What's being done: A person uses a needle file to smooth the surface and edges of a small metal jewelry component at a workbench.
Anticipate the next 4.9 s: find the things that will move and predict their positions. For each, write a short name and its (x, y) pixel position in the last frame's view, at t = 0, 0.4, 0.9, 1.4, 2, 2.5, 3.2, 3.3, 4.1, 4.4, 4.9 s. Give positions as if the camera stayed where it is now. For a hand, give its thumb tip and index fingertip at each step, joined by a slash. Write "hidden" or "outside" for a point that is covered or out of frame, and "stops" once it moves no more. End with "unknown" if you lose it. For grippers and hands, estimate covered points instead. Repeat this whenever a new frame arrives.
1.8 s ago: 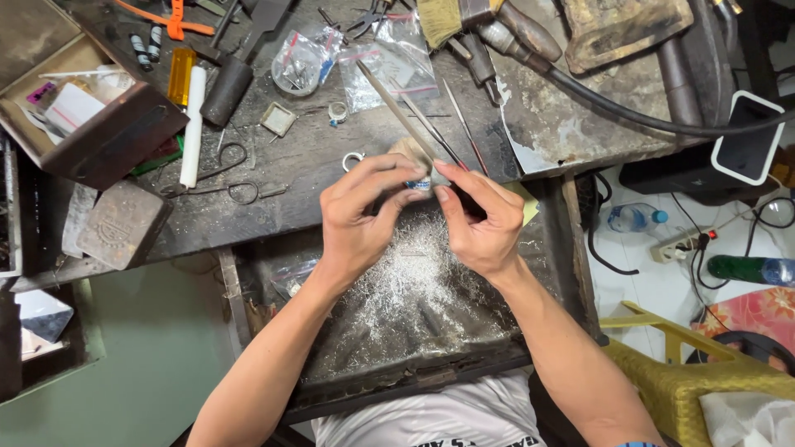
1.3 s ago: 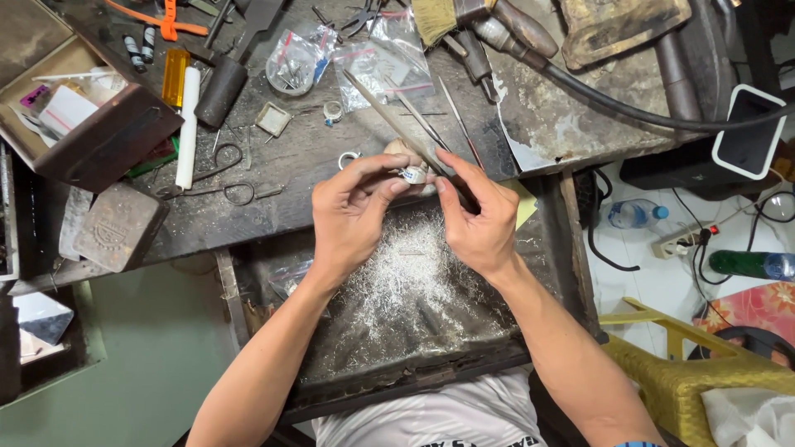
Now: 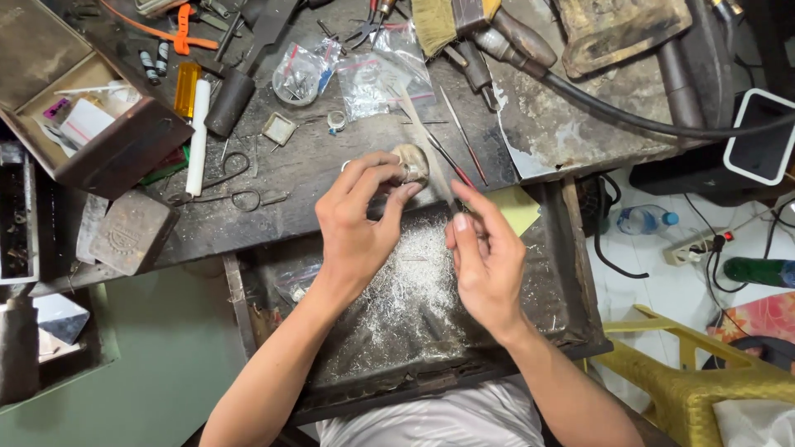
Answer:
long flat metal hand file: (429, 155) (426, 194) (416, 170) (405, 144) (421, 180) (426, 204) (400, 159) (407, 178) (420, 183) (403, 148) (401, 152)
left hand: (414, 178)/(402, 174) (418, 181)/(409, 171) (405, 180)/(412, 190) (401, 179)/(413, 186) (403, 179)/(410, 189) stops
right hand: (461, 224)/(453, 185) (455, 261)/(447, 226) (439, 240)/(422, 224) (429, 214)/(409, 202) (438, 248)/(424, 242) (444, 269)/(430, 260) (424, 227)/(407, 217) (431, 250)/(416, 241) (437, 253)/(422, 248) (429, 217)/(410, 211) (430, 221)/(411, 213)

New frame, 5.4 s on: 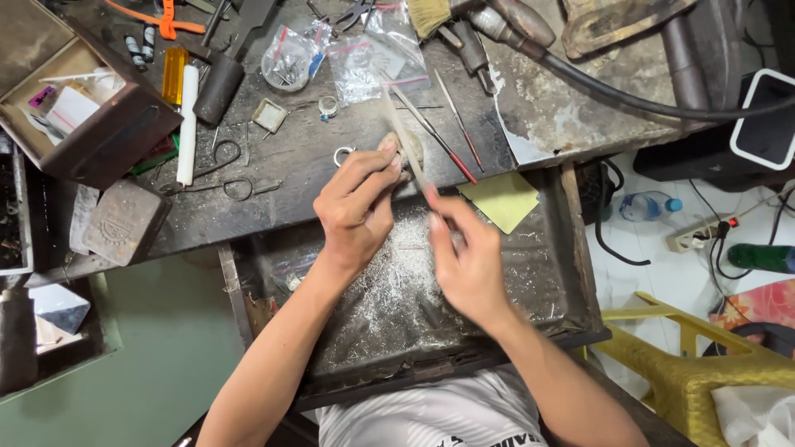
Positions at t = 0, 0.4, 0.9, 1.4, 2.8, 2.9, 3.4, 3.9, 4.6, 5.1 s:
long flat metal hand file: (407, 147) (397, 132) (408, 149) (418, 175) (421, 173) (421, 176) (410, 171) (415, 182) (393, 113) (406, 144)
left hand: (397, 166)/(400, 179) (397, 165)/(400, 178) (396, 165)/(399, 178) (397, 164)/(400, 177) (413, 170)/(401, 164) (403, 162)/(401, 167) (396, 153)/(396, 144) (398, 152)/(403, 163) (396, 151)/(401, 168) (395, 153)/(400, 170)
right hand: (435, 217)/(419, 208) (422, 208)/(405, 201) (428, 222)/(411, 217) (441, 244)/(426, 239) (439, 245)/(423, 233) (438, 246)/(420, 236) (423, 240)/(410, 232) (427, 252)/(414, 244) (420, 196)/(403, 186) (424, 215)/(408, 206)

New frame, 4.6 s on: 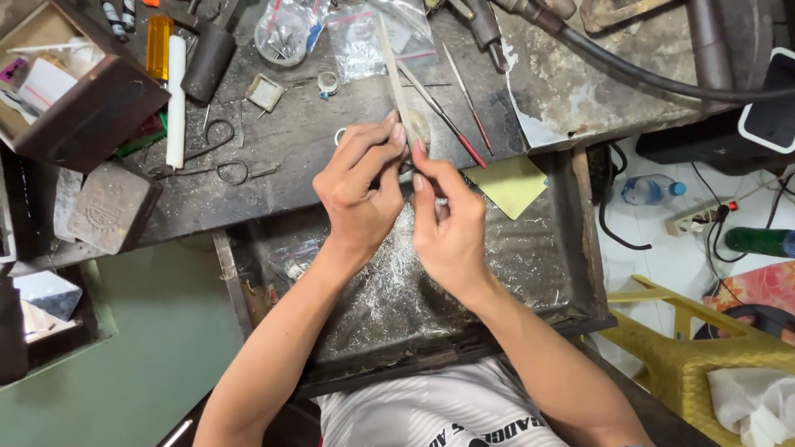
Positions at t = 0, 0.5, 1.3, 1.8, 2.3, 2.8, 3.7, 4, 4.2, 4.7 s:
long flat metal hand file: (397, 91) (411, 125) (400, 100) (411, 123) (422, 151) (427, 163) (416, 93) (434, 135) (426, 162) (422, 174)
left hand: (401, 132)/(406, 151) (400, 135)/(405, 153) (398, 136)/(406, 154) (397, 134)/(405, 153) (398, 135)/(404, 153) (395, 135)/(405, 153) (402, 137)/(407, 154) (420, 140)/(410, 132) (417, 149)/(407, 124) (417, 143)/(402, 125)
right hand: (425, 181)/(407, 170) (430, 201)/(412, 192) (427, 181)/(404, 172) (435, 204)/(413, 193) (446, 226)/(428, 217) (455, 236)/(436, 224) (452, 172)/(434, 140) (456, 217)/(452, 177) (448, 230)/(440, 193) (432, 245)/(417, 231)

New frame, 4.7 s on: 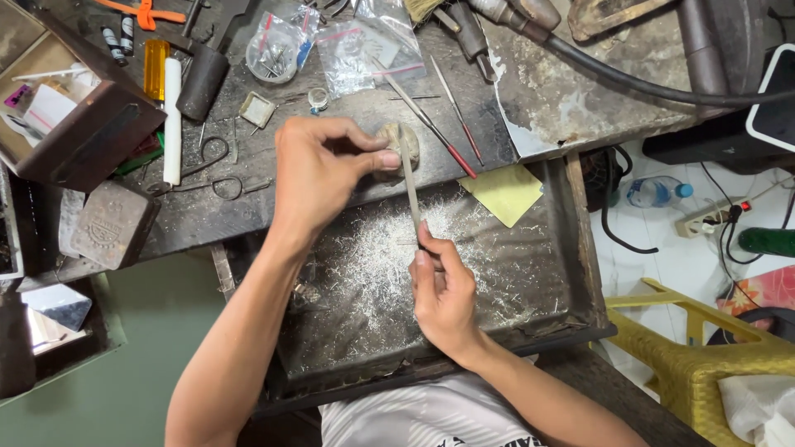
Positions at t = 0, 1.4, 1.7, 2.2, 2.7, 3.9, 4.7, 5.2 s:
long flat metal hand file: (411, 187) (412, 187) (383, 108) (389, 129) (388, 120) (411, 169) (357, 109) (417, 139)
right hand: (422, 258)/(406, 244) (423, 259)/(409, 253) (413, 190)/(394, 181) (412, 199)/(395, 190) (416, 203)/(399, 194) (430, 237)/(414, 232) (416, 169)/(391, 147) (453, 214)/(440, 178)

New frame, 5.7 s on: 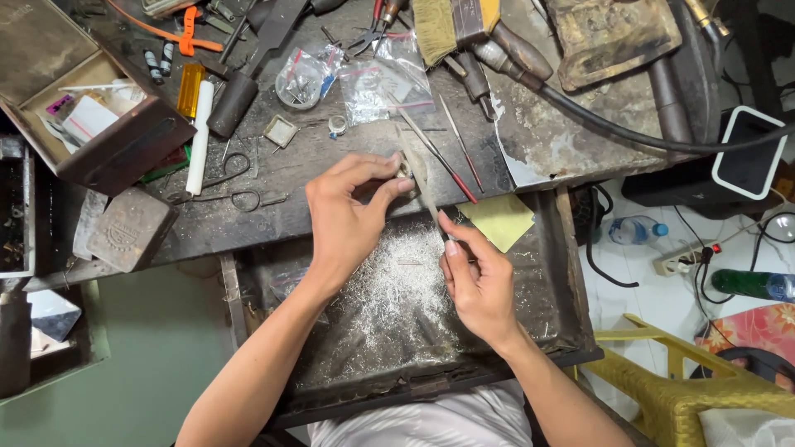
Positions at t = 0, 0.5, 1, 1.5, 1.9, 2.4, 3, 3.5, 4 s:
long flat metal hand file: (420, 181) (413, 165) (406, 155) (397, 132) (405, 152) (397, 137) (416, 182) (421, 204) (420, 202)
right hand: (452, 249)/(439, 220) (436, 232)/(413, 212) (432, 229)/(414, 212) (422, 203)/(405, 190) (425, 225)/(408, 214) (424, 227)/(407, 218) (428, 251)/(413, 242) (432, 271)/(416, 262) (428, 266)/(414, 259)

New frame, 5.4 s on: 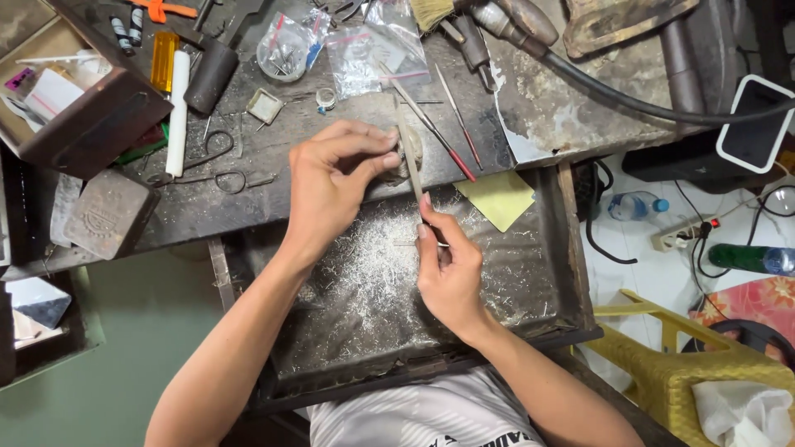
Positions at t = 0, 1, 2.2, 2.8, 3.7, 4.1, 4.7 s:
long flat metal hand file: (411, 161) (393, 110) (409, 167) (385, 113) (396, 110) (400, 130) (386, 110)
right hand: (424, 229)/(409, 218) (413, 191)/(396, 181) (413, 236)/(399, 228) (412, 189)/(394, 178) (422, 195)/(402, 173) (415, 206)/(396, 195) (415, 186)/(393, 173)

